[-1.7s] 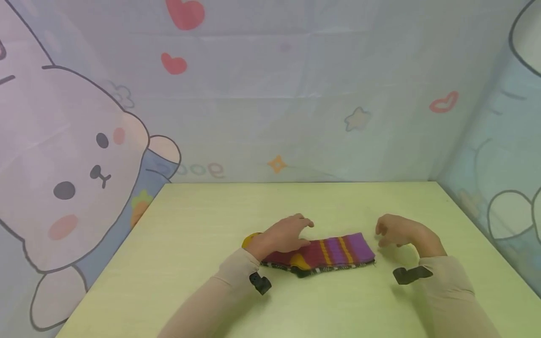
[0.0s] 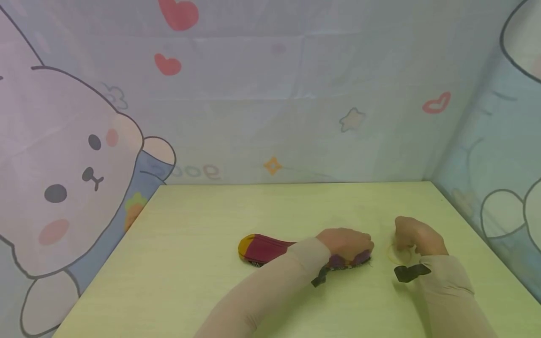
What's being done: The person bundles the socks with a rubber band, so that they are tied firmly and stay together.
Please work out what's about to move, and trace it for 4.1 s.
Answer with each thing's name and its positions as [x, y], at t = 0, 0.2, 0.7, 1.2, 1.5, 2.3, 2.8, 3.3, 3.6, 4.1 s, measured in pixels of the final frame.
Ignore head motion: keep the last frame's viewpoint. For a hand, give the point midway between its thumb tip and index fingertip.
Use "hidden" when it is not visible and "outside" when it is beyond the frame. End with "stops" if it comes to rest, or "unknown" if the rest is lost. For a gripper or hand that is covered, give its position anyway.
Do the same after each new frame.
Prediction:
stacked maroon striped and dark patterned socks: [306, 253] [306, 253] [304, 253] [303, 255] [302, 255] [300, 256] [299, 257] stops
yellow rubber band: [396, 254] [396, 254] [396, 254] [391, 238] [388, 228] [395, 205] [384, 213] [353, 235] [347, 241] [334, 240]
left hand: [347, 253] [348, 252] [346, 246] [341, 247] [339, 246] [336, 243] [332, 242] [332, 242] [328, 241] [323, 238]

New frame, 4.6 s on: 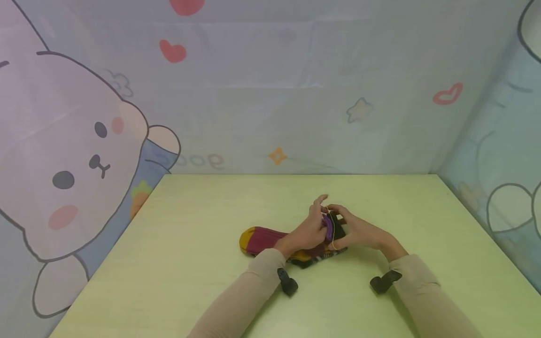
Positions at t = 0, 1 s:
left hand: [321, 208] [330, 218]

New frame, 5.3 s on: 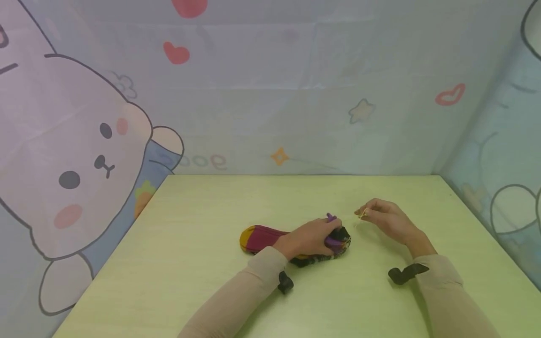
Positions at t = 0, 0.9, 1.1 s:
yellow rubber band: [363, 214] [369, 235] hidden
left hand: [330, 239] [332, 222] [330, 220]
right hand: [358, 212] [365, 231] [352, 246]

